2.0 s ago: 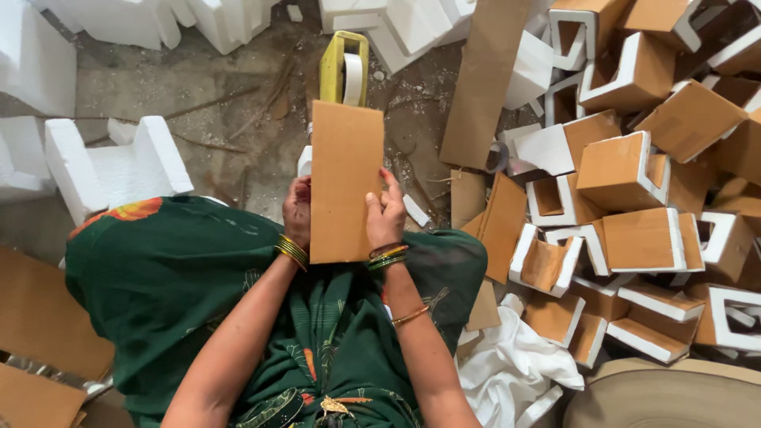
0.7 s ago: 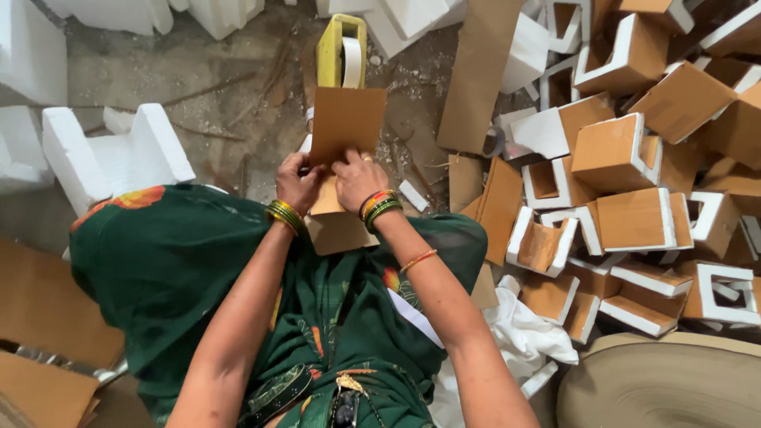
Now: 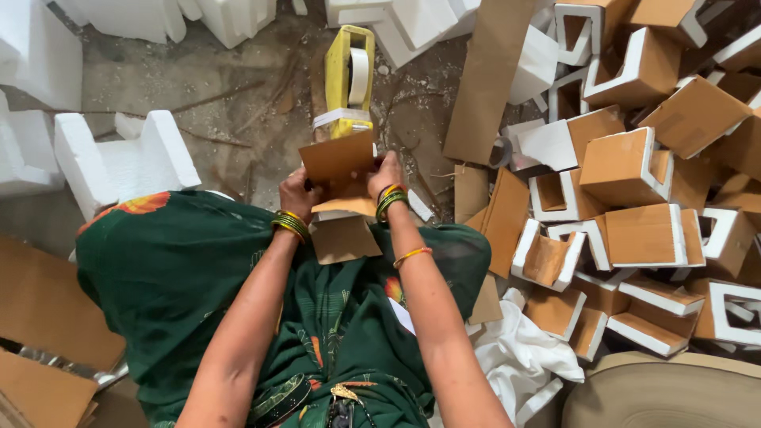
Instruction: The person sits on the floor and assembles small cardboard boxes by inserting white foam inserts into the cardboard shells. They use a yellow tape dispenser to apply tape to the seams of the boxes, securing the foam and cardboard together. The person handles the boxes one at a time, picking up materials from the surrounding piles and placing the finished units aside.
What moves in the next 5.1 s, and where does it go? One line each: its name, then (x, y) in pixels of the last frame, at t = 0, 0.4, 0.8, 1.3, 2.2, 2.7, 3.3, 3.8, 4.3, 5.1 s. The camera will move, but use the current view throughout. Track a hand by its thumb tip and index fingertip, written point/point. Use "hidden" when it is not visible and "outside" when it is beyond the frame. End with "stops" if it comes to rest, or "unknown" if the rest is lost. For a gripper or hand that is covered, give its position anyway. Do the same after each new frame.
brown cardboard liner sheet: (341, 178) (342, 187) (337, 189) (339, 193) (347, 186) (344, 195) (332, 204) (338, 201) (336, 197) (332, 192)
white U-shaped foam insert: (339, 204) (343, 185) (340, 186) (341, 190) (347, 184) (344, 193) (333, 203) (339, 201) (336, 198) (334, 194)
brown cardboard outer shell strip: (345, 240) (345, 240) (345, 240) (345, 240) (345, 240) (345, 240) (336, 252) (342, 246) (338, 247) (336, 253)
left hand: (325, 183)/(319, 174) (319, 182)/(300, 177) (315, 173)/(297, 160) (321, 175)/(299, 150) (323, 170)/(311, 140) (330, 187)/(303, 133) (318, 150)/(325, 161) (323, 150)/(326, 156) (329, 156)/(323, 159) (321, 149)/(327, 153)
right hand: (364, 173)/(383, 159) (350, 186)/(362, 169) (358, 186)/(371, 181) (325, 239)/(346, 218) (384, 184)/(388, 184) (356, 190)/(361, 176) (357, 189)/(351, 174) (373, 178)/(350, 175) (368, 174)/(362, 164) (364, 168)/(357, 187)

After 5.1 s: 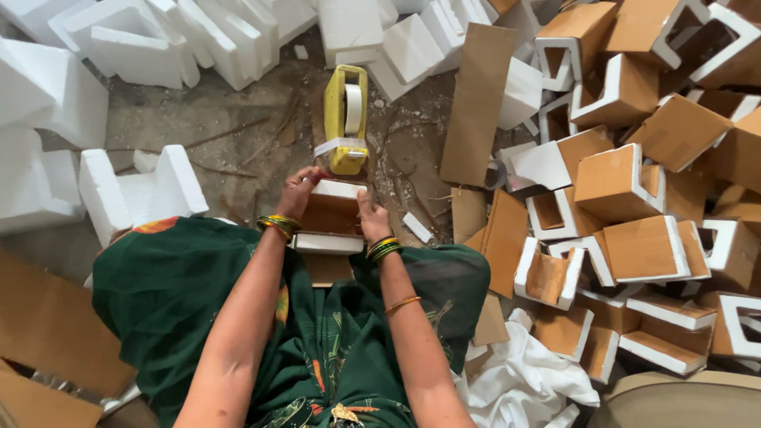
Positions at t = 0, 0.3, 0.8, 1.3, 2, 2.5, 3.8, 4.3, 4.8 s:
brown cardboard liner sheet: (332, 214) (333, 214) (331, 213) (334, 216) (345, 218) (346, 216) (351, 217) (343, 215) (343, 212)
white U-shaped foam insert: (333, 215) (333, 215) (333, 214) (335, 216) (343, 220) (343, 218) (349, 217) (344, 216) (343, 213)
left hand: (321, 173)/(327, 177) (327, 177)/(325, 181) (304, 168)/(323, 173) (330, 177)/(333, 170) (334, 200)/(346, 181) (341, 203)/(345, 179) (340, 203)/(339, 177) (324, 193)/(331, 169) (323, 191)/(330, 169)
right hand: (362, 192)/(357, 210) (365, 188)/(359, 209) (358, 193)/(359, 175) (356, 190)/(361, 171) (350, 139)/(349, 143) (353, 218)/(353, 215) (351, 206)/(354, 185) (367, 218)/(367, 207) (359, 154)/(356, 156)

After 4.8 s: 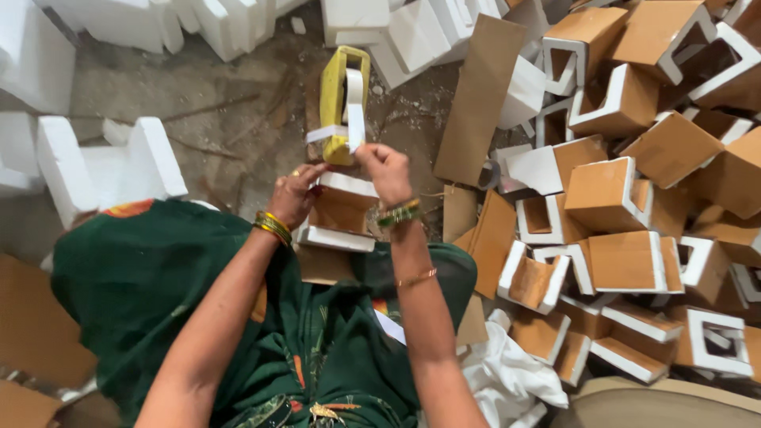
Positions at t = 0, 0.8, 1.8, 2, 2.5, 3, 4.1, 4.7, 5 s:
brown cardboard liner sheet: (341, 210) (336, 217) (386, 213) (376, 217) (354, 236) (336, 229) (337, 219) stops
white U-shaped foam insert: (341, 212) (334, 217) (366, 222) (376, 213) (354, 235) (337, 229) (337, 219) stops
brown cardboard outer shell strip: (325, 265) (323, 271) (319, 234) (343, 199) (354, 229) (338, 224) hidden hidden hidden
left hand: (321, 187)/(330, 165) (331, 201)/(330, 172) (332, 194)/(325, 204) (373, 240)/(341, 187) (350, 217)/(351, 189) (298, 169)/(327, 167) (345, 196)/(348, 175) (345, 199)/(349, 178) (337, 200)/(345, 175)
right hand: (361, 151)/(356, 152) (354, 190)/(357, 193) (389, 206)/(408, 197) (383, 214)/(417, 206) (369, 214)/(371, 193) (341, 206)/(341, 191) (369, 185)/(358, 173) (368, 206)/(365, 196) (350, 224)/(349, 216)

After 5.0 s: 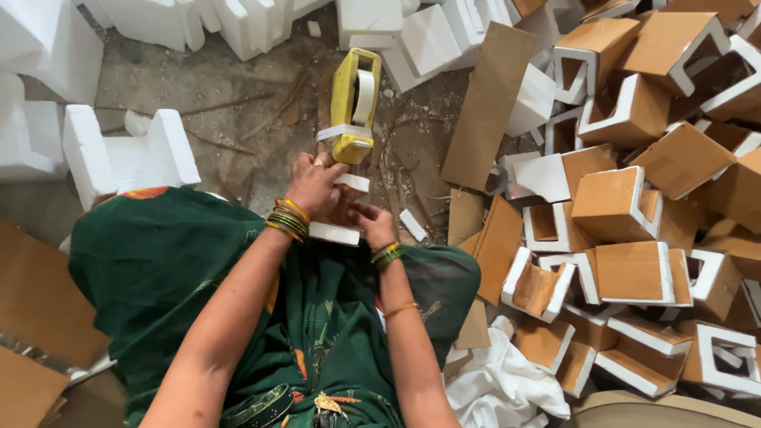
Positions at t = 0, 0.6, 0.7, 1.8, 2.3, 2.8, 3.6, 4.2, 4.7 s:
white U-shaped foam insert: (340, 208) (345, 208) (344, 212) (345, 211) (345, 207) (339, 212) (344, 224) (338, 219) (346, 189)
brown cardboard outer shell strip: hidden hidden hidden hidden hidden hidden hidden (324, 213) (308, 182)
left hand: (340, 188)/(348, 165) (351, 191)/(339, 167) (352, 193)/(339, 167) (330, 186)/(335, 166) (327, 186)/(334, 165) (334, 192)/(337, 169) (345, 207)/(346, 182) (314, 214)/(293, 200) (320, 211)/(310, 208)
right hand: (353, 216)/(352, 208) (355, 168)/(356, 168) (353, 170)/(353, 170) (387, 164)/(384, 158) (343, 196)/(338, 191) (341, 212)/(347, 213) (338, 182)/(353, 169) (382, 137)/(379, 139) (328, 243)/(331, 232)

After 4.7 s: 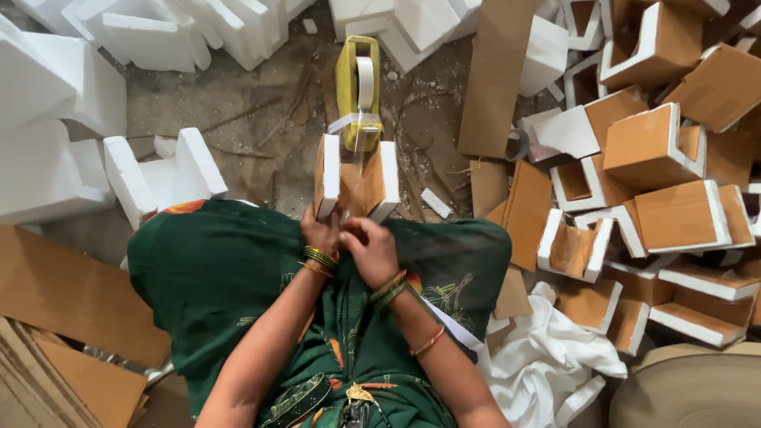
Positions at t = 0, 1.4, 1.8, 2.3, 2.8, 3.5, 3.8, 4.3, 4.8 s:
brown cardboard liner sheet: (358, 188) (378, 206) (373, 225) (410, 249) (415, 316) (419, 296) (417, 288) (400, 270) (426, 203)
white U-shaped foam insert: (358, 181) (376, 211) (370, 230) (398, 255) (409, 309) (410, 279) (408, 271) (392, 251) (423, 206)
brown cardboard outer shell strip: (321, 178) (333, 207) (327, 225) (363, 263) (373, 304) (371, 278) (370, 270) (362, 242) (423, 206)
left hand: (337, 206)/(328, 204) (335, 215)/(324, 197) (333, 237)/(322, 221) (335, 250)/(343, 229) (355, 268)/(373, 258) (355, 261)/(362, 228) (353, 255)/(359, 224) (343, 237)/(345, 213) (321, 236)/(308, 206)
right hand: (345, 235)/(347, 223) (414, 152)/(391, 166) (360, 155)/(352, 163) (389, 200)/(382, 208) (401, 257)/(387, 246) (421, 234)/(403, 233) (431, 226)/(400, 240) (425, 221)/(395, 219) (465, 200)/(453, 191)

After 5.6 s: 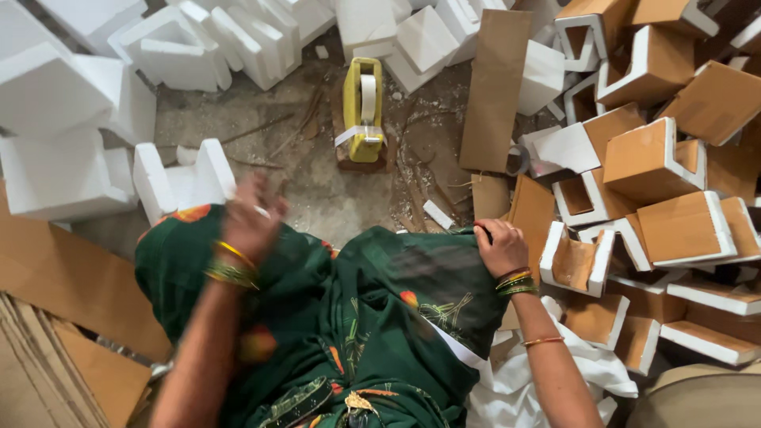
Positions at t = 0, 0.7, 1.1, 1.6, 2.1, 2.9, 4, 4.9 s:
white U-shaped foam insert: (184, 182) (304, 189) (343, 196) (352, 197) (352, 200) (352, 200) (357, 217) (357, 206)
brown cardboard liner sheet: (531, 216) (531, 216) (517, 207) (531, 203) (431, 146) (404, 210) (353, 198) (340, 171)
left hand: (279, 203)/(262, 181) (290, 189)/(247, 160) (306, 193)/(286, 190) (315, 193)/(303, 193) (297, 178)/(300, 196) (116, 130)/(135, 143) (331, 203)/(332, 197) (342, 198)/(337, 188)
right hand: (476, 227)/(479, 225) (472, 216)/(477, 214) (492, 223)/(520, 220) (517, 223)/(524, 222) (486, 184)/(484, 172) (454, 227)/(452, 225) (367, 219)/(375, 217) (317, 238)/(344, 205)

